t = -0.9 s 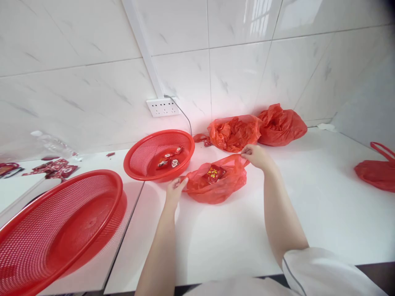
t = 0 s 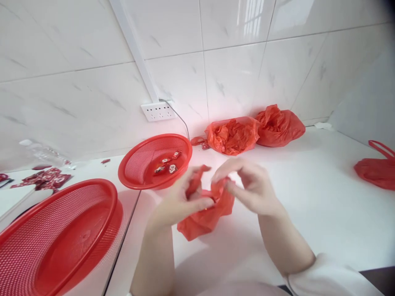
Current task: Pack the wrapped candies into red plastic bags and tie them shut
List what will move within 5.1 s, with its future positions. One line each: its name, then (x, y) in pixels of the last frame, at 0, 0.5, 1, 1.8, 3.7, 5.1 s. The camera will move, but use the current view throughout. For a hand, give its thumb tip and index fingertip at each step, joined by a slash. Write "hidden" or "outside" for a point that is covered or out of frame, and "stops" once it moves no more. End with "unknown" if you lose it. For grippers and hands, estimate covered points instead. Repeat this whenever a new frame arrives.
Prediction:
red plastic bag: (205, 210) (207, 210) (198, 207) (204, 201) (225, 185) (324, 158)
left hand: (211, 200)/(211, 171) (207, 177)/(213, 189) (192, 167)/(213, 166) (201, 190)/(210, 190) unknown
right hand: (225, 179)/(219, 179) (219, 182)/(212, 182) (232, 171)/(227, 164) (228, 187)/(228, 190) (273, 133)/(264, 141) (244, 140)/(238, 138)

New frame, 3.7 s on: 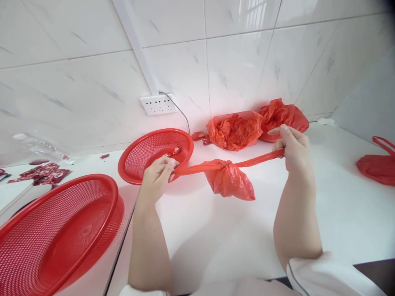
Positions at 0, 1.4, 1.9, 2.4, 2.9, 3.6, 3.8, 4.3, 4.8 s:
red plastic bag: (230, 180) (341, 153) stops
red plastic bag: hidden hidden (232, 135) (225, 162) (218, 184) (216, 152) (206, 151) (204, 163) (198, 179)
right hand: (280, 126)/(270, 135) (248, 135)/(241, 133) (233, 131)/(230, 132) (224, 148)/(216, 154) (266, 132)/(268, 151) (221, 157)/(214, 156) (229, 154)/(233, 161) (221, 174)/(213, 176) (218, 191)/(202, 169)

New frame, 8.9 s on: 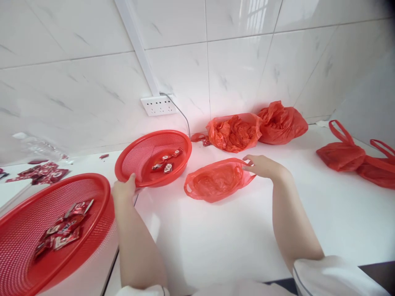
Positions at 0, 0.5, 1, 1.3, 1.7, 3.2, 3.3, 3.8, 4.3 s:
red plastic colander basket: (155, 152) (157, 143) (191, 126) (204, 131) (200, 133) (190, 126) (182, 123) (187, 126) (207, 129)
handful of wrapped candies: (164, 164) (164, 164) (164, 164) (164, 164) (212, 161) (216, 180) (217, 185) (194, 186) (194, 186)
few wrapped candies: hidden hidden hidden hidden hidden (194, 158) (194, 158) (194, 158) (204, 173)
right hand: (243, 167)/(244, 160) (241, 167)/(240, 160) (214, 167)/(211, 155) (205, 177)/(204, 159) (216, 156)/(213, 156) (218, 183)/(213, 186) (220, 189)/(216, 194) (214, 167)/(208, 164) (207, 194)/(203, 176)

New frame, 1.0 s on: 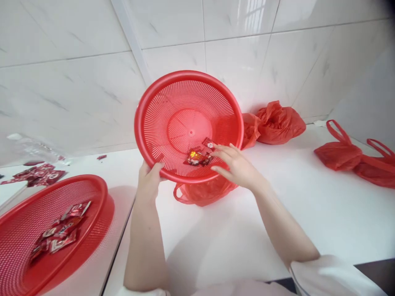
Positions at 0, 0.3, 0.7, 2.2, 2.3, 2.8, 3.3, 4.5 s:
red plastic colander basket: (189, 127) (203, 131) (198, 133) (188, 126) (181, 123) (185, 126) (205, 129) (156, 121)
handful of wrapped candies: (199, 156) (199, 156) (210, 161) (215, 181) (215, 186) (193, 186) stops
few wrapped candies: hidden hidden hidden (193, 158) (193, 158) (193, 158) (203, 174) (209, 182)
left hand: (165, 163)/(163, 154) (170, 162)/(169, 156) (170, 162)/(169, 154) (164, 160)/(160, 152) (160, 160)/(156, 152) (160, 162)/(158, 153) (172, 162)/(170, 152) (140, 163)/(136, 155)
right hand: (213, 168)/(209, 155) (204, 177)/(203, 160) (214, 157)/(212, 156) (217, 184)/(212, 187) (219, 190)/(215, 195) (213, 167)/(207, 165) (206, 194)/(202, 176) (218, 181)/(206, 177)

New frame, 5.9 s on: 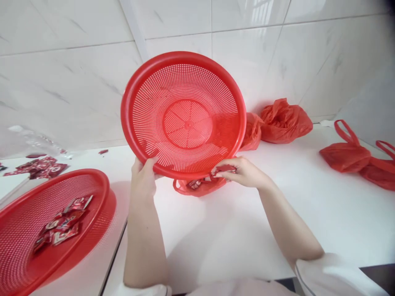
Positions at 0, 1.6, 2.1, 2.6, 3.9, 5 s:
red plastic colander basket: hidden (32, 239) (124, 170) hidden (166, 152) (166, 152)
red plastic colander basket: (184, 116) (224, 82) (188, 114) (32, 254) (48, 221) (48, 221)
red plastic bag: (201, 185) (201, 185) (201, 185) (201, 185) (201, 185) (216, 181)
left hand: (158, 157)/(154, 147) (119, 190)/(110, 195) (168, 171)/(166, 166) unknown
right hand: (218, 175)/(212, 173) (273, 143)/(285, 129) (250, 154)/(259, 139) (131, 251)/(128, 226) (91, 248)/(86, 215) (244, 144)/(245, 137)

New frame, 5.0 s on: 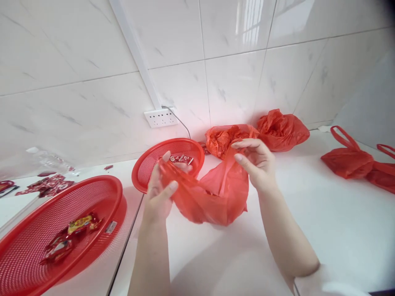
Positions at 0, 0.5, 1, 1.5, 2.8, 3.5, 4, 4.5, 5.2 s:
red plastic bag: (211, 195) (207, 218) (205, 206) (209, 203) (212, 209) (211, 203) (216, 201) (224, 195) (265, 190)
left hand: (179, 184)/(176, 160) (203, 179)/(203, 198) (186, 167)/(201, 162) (193, 169)/(205, 164) (194, 175)/(192, 183) (193, 182)/(190, 186) (174, 185)/(177, 198) (182, 183)/(181, 195) (182, 182)/(181, 186)
right hand: (236, 157)/(237, 151) (212, 181)/(196, 175) (222, 166)/(221, 159) (218, 187)/(217, 184) (207, 168)/(212, 173) (213, 172)/(217, 165) (242, 141)/(236, 150) (248, 148)/(248, 151) (270, 178)/(263, 174)

